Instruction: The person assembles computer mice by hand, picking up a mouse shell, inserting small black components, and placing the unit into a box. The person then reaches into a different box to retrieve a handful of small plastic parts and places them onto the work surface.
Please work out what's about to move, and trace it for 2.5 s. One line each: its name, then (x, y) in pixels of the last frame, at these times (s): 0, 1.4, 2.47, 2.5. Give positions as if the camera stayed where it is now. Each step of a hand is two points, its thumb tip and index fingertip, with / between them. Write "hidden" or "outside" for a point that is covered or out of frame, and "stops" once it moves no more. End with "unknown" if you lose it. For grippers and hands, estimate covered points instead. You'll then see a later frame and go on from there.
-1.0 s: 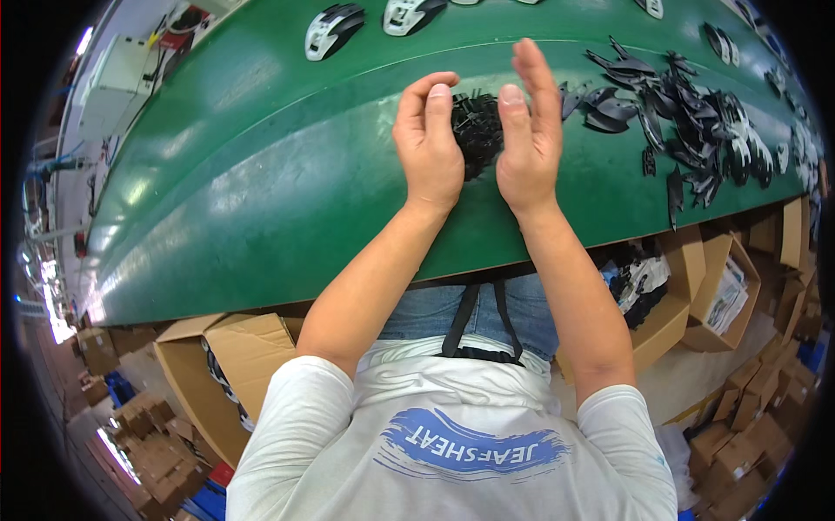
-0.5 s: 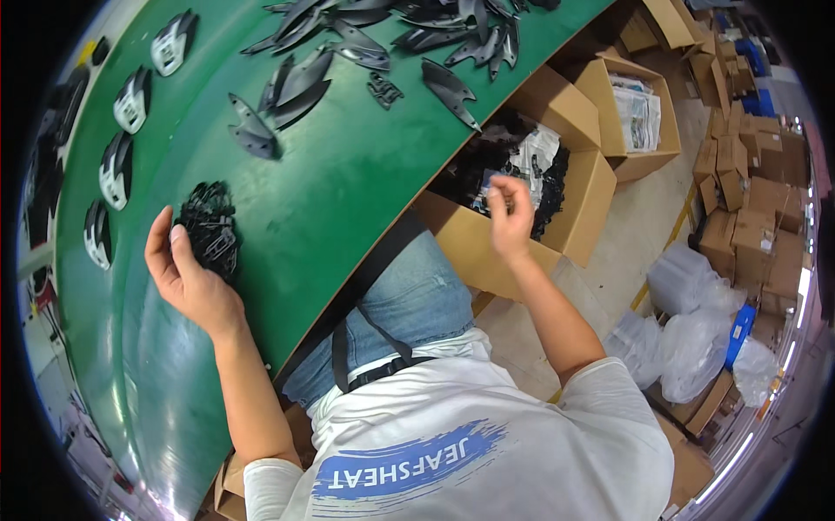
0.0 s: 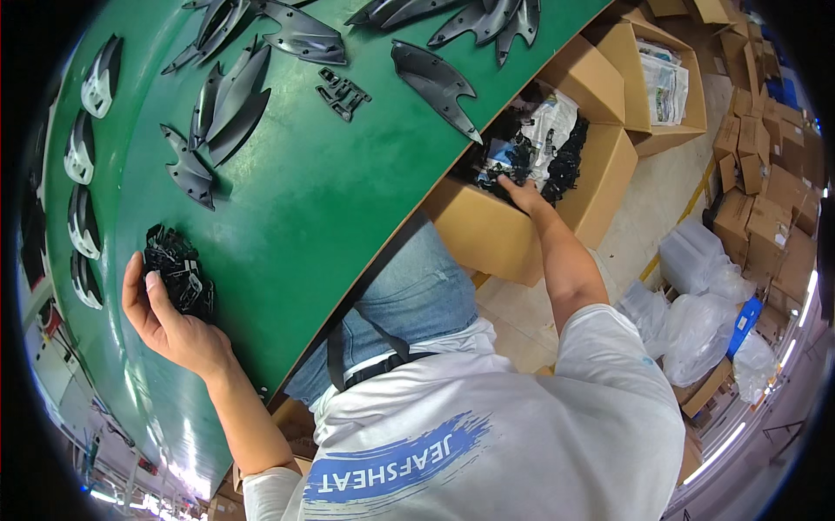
left hand: (143, 285)/(131, 266) (143, 270)/(133, 250) (145, 261)/(125, 248) (145, 260)/(125, 247)
right hand: (494, 176)/(525, 177) (398, 144)/(409, 124) (492, 127)/(495, 123) (510, 128)/(512, 125)

